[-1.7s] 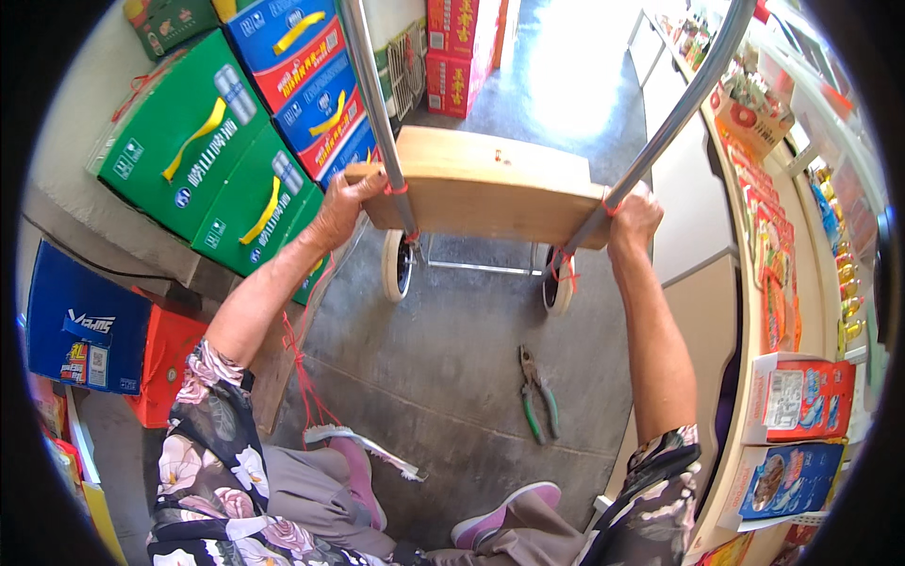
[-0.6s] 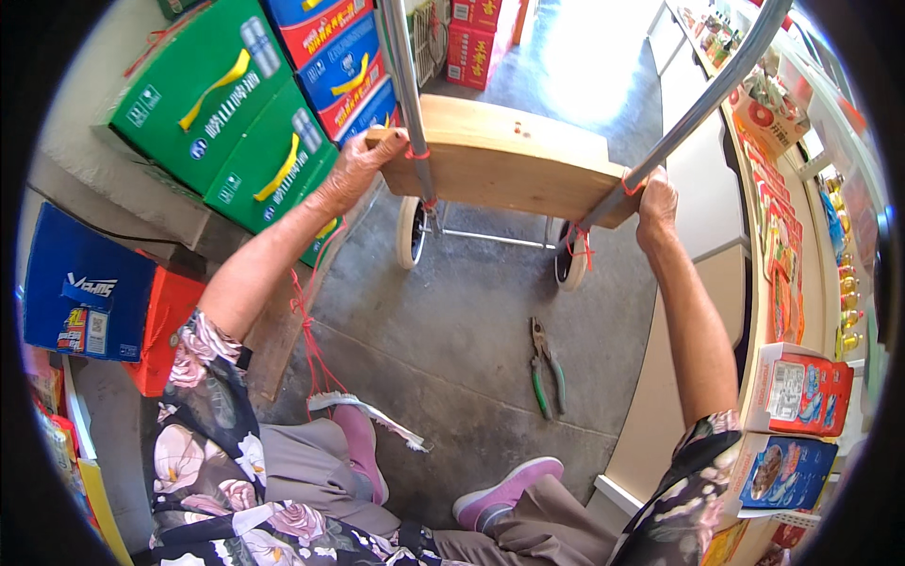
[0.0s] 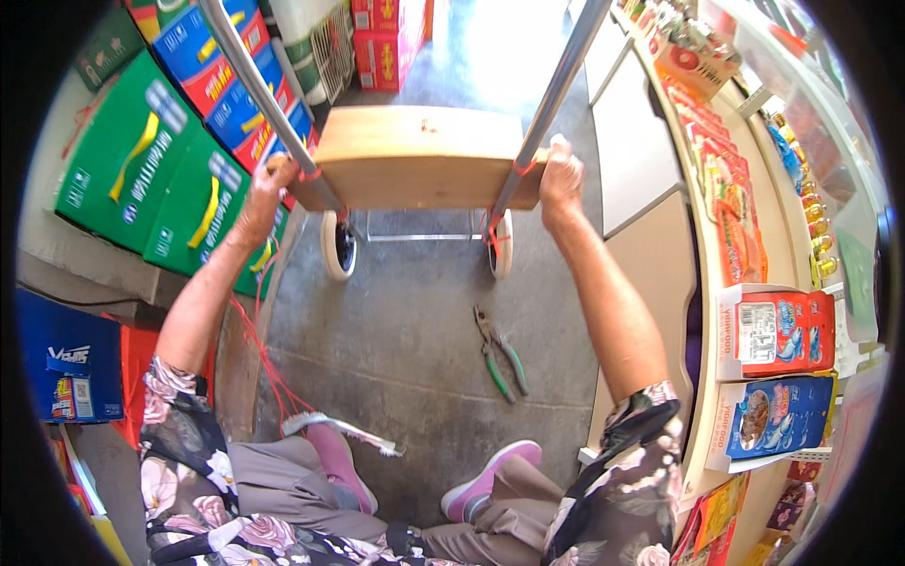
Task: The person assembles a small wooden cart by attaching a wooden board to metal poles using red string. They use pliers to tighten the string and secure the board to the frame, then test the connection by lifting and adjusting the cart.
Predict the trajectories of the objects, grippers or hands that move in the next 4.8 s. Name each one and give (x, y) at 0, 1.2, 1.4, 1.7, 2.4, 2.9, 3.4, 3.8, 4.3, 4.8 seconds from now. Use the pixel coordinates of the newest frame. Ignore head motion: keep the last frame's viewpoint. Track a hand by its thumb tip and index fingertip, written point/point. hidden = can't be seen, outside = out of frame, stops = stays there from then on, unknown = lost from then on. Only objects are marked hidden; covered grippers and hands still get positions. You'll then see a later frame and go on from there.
metal cart with wooden boards: (420, 170) (399, 227) (395, 231) (398, 227) (392, 218) (383, 227) stops
left hand: (294, 154)/(303, 162) (404, 90)/(368, 63) (398, 128)/(373, 99) (386, 161)/(372, 134) (404, 102)/(376, 67) (399, 125)/(390, 96) (404, 129)/(399, 100) (407, 126)/(397, 103) (389, 156)/(378, 136) (387, 211)/(390, 176)
right hand: (561, 137)/(543, 154) (394, 422)/(386, 383) (428, 461)/(426, 447) (425, 432)/(421, 419) (410, 69)/(415, 70) (396, 91)/(397, 91) (404, 93)/(420, 85) (411, 86)/(422, 83) (404, 146)/(417, 124) (320, 174)/(314, 171)

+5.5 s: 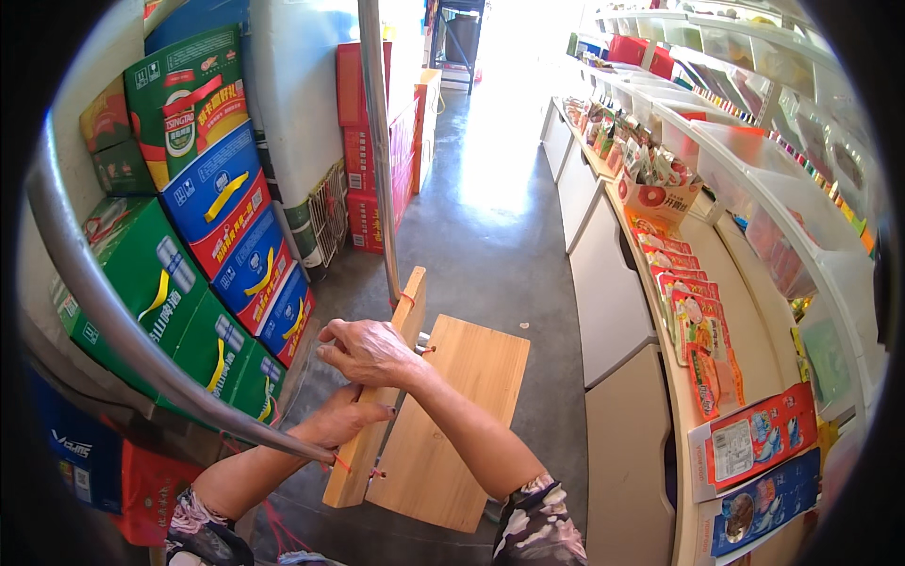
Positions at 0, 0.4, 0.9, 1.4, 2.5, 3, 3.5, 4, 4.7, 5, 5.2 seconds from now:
metal cart with wooden boards: (392, 403) (387, 410) (387, 416) (390, 417) (374, 396) (370, 407) (361, 414) (355, 409) (398, 372) (413, 341) (412, 338)
left hand: (394, 413)/(396, 377) (389, 395)/(395, 382) (315, 460)/(328, 431) (313, 461)/(325, 435) (328, 441)/(329, 428) (282, 439)/(281, 429) (268, 432)/(268, 426) (266, 428)/(269, 425) (410, 402)/(394, 397) (449, 377)/(424, 372) (465, 357)/(440, 353)
right hand: (323, 348)/(332, 345) (363, 329)/(359, 323) (491, 381)/(488, 388) (516, 394)/(528, 377) (465, 369)/(462, 376) (446, 423)/(444, 439) (434, 429)/(438, 448) (435, 426)/(435, 445) (505, 361)/(504, 353) (484, 385)/(478, 369) (474, 393)/(477, 373)

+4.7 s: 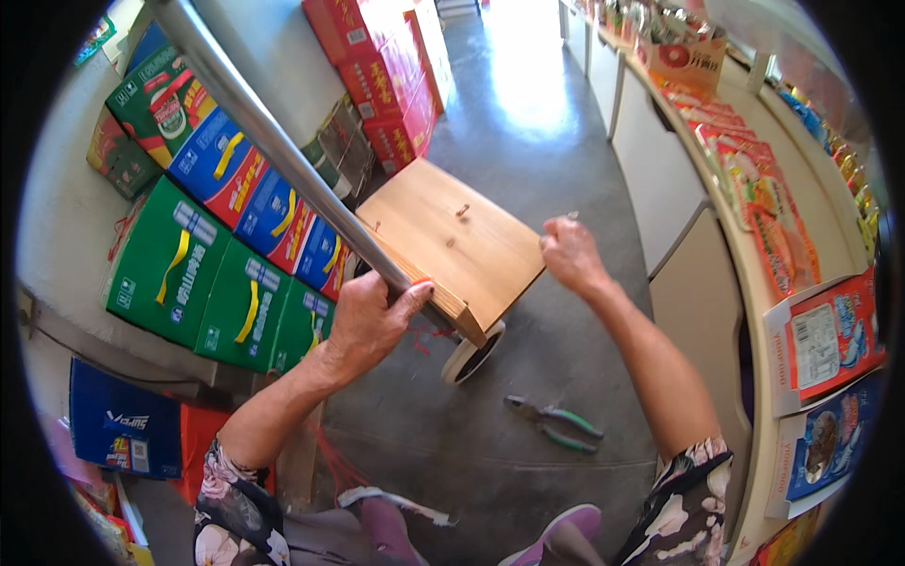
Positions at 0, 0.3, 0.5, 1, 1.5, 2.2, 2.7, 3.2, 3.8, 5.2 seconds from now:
metal cart with wooden boards: (421, 269) (426, 230) (424, 227) (412, 219) (415, 228) (406, 228) (405, 232) (401, 229) (397, 236) (424, 228)
left hand: (424, 291)/(411, 290) (463, 257)/(439, 259) (478, 233)/(456, 237) (451, 239)/(466, 226) (440, 218)/(447, 200) (494, 246)/(476, 193) (494, 246)/(485, 200) (493, 233)/(482, 195) (477, 239)/(466, 225) (405, 208)/(390, 184)
right hand: (544, 247)/(545, 240) (516, 270)/(509, 255) (505, 279)/(509, 260) (511, 253)/(523, 254) (519, 240)/(524, 198) (488, 233)/(495, 232) (497, 231)/(498, 232) (487, 236)/(488, 234) (486, 239)/(486, 234) (532, 241)/(529, 216)

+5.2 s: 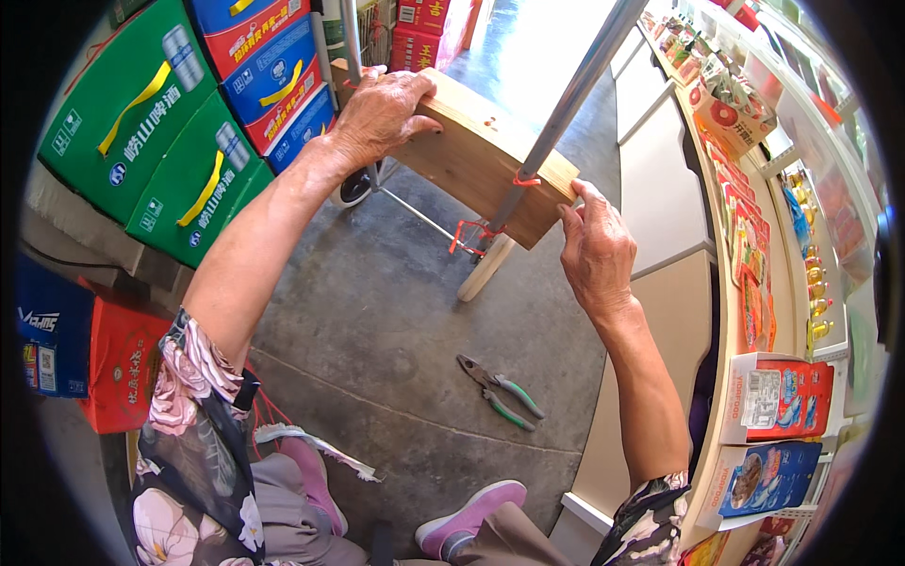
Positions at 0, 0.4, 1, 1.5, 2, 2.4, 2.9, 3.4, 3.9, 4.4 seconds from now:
metal cart with wooden boards: (455, 153) (454, 162) (450, 174) (454, 174) (454, 174) (452, 178) (452, 177) (452, 174) (453, 174) (439, 167)
left hand: (435, 124)/(429, 93) (442, 161)/(427, 133) (440, 165)/(429, 137) (439, 164)/(427, 138) (439, 164)/(428, 137) (441, 165)/(430, 136) (443, 163)/(427, 141) (435, 166)/(425, 138) (436, 164)/(426, 139) (445, 173)/(428, 147)
right hand: (567, 211)/(577, 185) (594, 178)/(604, 166) (570, 184)/(579, 166) (563, 164)/(564, 157) (563, 162)/(563, 158) (561, 168)/(556, 173) (556, 157)/(548, 167) (548, 169)/(553, 173) (580, 165)/(582, 163) (551, 163)/(550, 176)

